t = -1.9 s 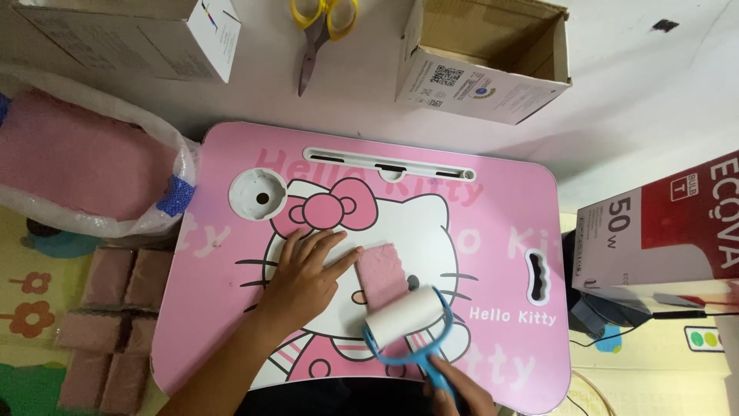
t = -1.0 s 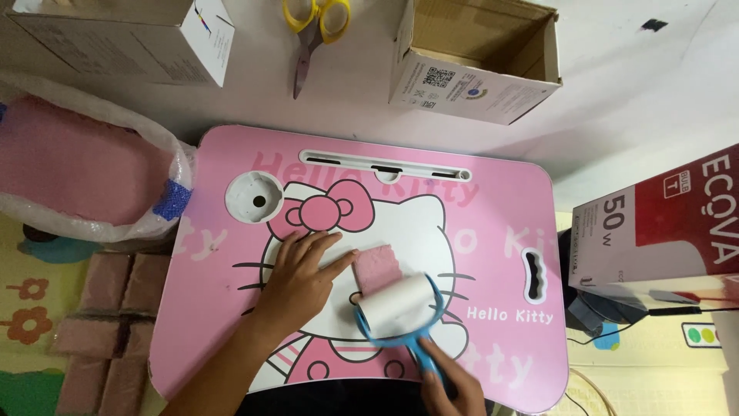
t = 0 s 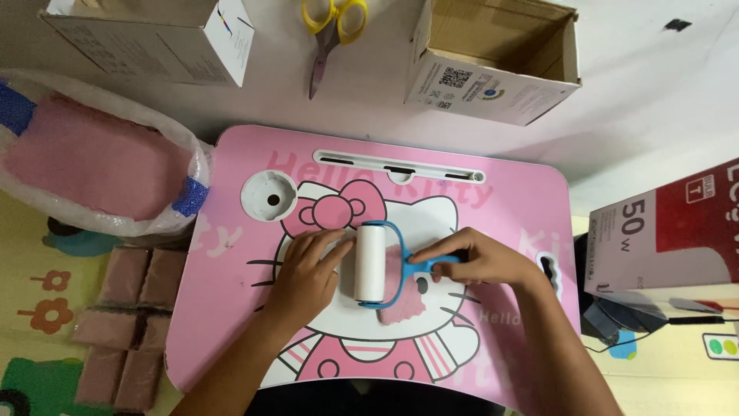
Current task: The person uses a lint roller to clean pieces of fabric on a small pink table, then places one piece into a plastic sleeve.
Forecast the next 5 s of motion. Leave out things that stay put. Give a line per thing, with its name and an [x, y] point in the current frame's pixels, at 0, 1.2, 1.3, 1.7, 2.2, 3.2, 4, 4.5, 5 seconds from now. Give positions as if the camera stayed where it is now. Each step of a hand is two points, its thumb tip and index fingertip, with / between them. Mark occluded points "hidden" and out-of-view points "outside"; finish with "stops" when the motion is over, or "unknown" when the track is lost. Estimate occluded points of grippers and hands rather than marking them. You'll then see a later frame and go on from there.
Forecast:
blue lint roller: [398, 266] [472, 281] [482, 283] [633, 105] [511, 5] [524, 38] stops
left hand: [328, 262]/[355, 243] [339, 272]/[371, 258] [335, 269]/[370, 259] [332, 267]/[373, 255] [329, 264]/[370, 253] [304, 231]/[331, 204] [192, 2]/[189, 34] outside [186, 66]/[207, 61]
right hand: [437, 270]/[411, 260] [512, 297]/[485, 278] [530, 308]/[502, 288] [645, 227]/[688, 169] [630, 15]/[599, 57] [316, 368]/[321, 356] unknown

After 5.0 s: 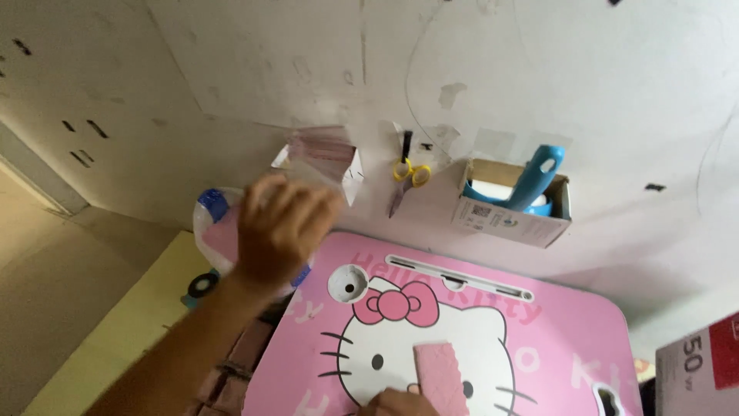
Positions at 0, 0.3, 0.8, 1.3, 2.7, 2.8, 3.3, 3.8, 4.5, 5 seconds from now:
folded pink cloth: [440, 378] [440, 378] [440, 378] [440, 378] [478, 347] [478, 343] [476, 349] [474, 349] [467, 350] [458, 365]
clear plastic sleeve: [321, 185] [407, 328] [427, 361] [431, 366] [433, 374] [433, 377] [441, 394] [440, 394] [436, 398] [428, 391]
left hand: [325, 197]/[335, 195] [392, 330]/[390, 324] [417, 380]/[403, 334] [407, 364]/[408, 368] [424, 363]/[421, 368] [429, 368]/[427, 371] [438, 371]/[435, 373] [438, 371]/[435, 373] [445, 376]/[442, 375] [437, 360]/[438, 357]
right hand: [364, 414]/[360, 412] [443, 355]/[412, 310] [445, 357]/[449, 338] [474, 345]/[460, 329] [498, 333]/[504, 326] [500, 330]/[504, 323] [494, 332]/[499, 328] [493, 333]/[498, 329] [484, 336]/[490, 331] [458, 353]/[470, 336]

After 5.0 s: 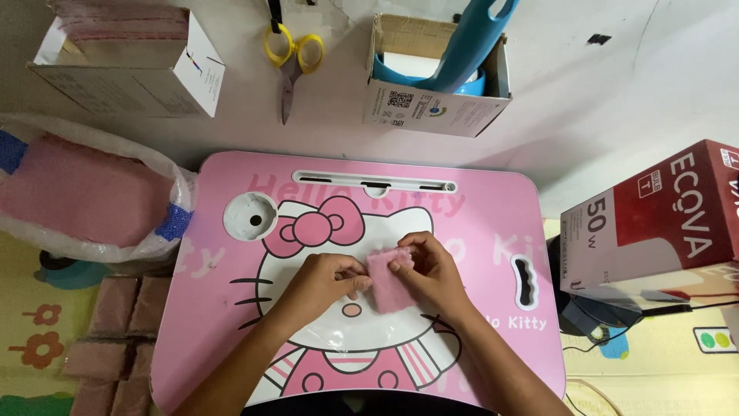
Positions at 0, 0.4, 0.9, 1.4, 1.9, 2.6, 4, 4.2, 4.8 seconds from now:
folded pink cloth: [391, 281] [391, 290] [385, 292] [374, 280] [372, 253] [368, 278] [373, 276] [374, 274] [377, 263]
clear plastic sleeve: [365, 314] [365, 310] [364, 305] [368, 288] [371, 245] [371, 260] [376, 254] stops
left hand: [369, 282]/[370, 278] [364, 279]/[364, 280] [371, 277]/[371, 271] [360, 264]/[362, 259] [345, 256]/[334, 215] [349, 263]/[354, 241] [357, 260]/[326, 206] [355, 257]/[338, 212] [351, 244]/[358, 233]
right hand: [390, 267]/[400, 246] [387, 276]/[395, 253] [384, 278]/[387, 255] [389, 265]/[393, 251] [388, 266]/[393, 234] [391, 266]/[396, 234] [393, 259]/[407, 226] [400, 253]/[408, 221] [410, 242]/[399, 233]

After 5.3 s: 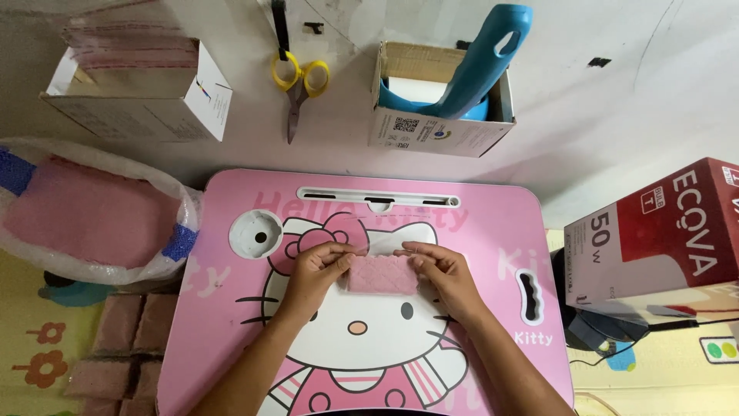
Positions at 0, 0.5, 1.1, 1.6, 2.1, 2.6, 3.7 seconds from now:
clear plastic sleeve: [383, 261] [384, 260] [382, 266] [383, 275] [383, 284] [379, 264] [388, 257]
left hand: [352, 255]/[359, 248] [354, 255]/[361, 248] [351, 254]/[360, 247] [349, 257]/[355, 255] [346, 262]/[352, 258] [348, 263]/[344, 231] [371, 279]/[368, 263]
right hand: [411, 258]/[402, 242] [416, 254]/[403, 243] [411, 264]/[403, 245] [411, 258]/[402, 251] [426, 263]/[410, 269] [402, 278]/[403, 241] [400, 275]/[395, 265]

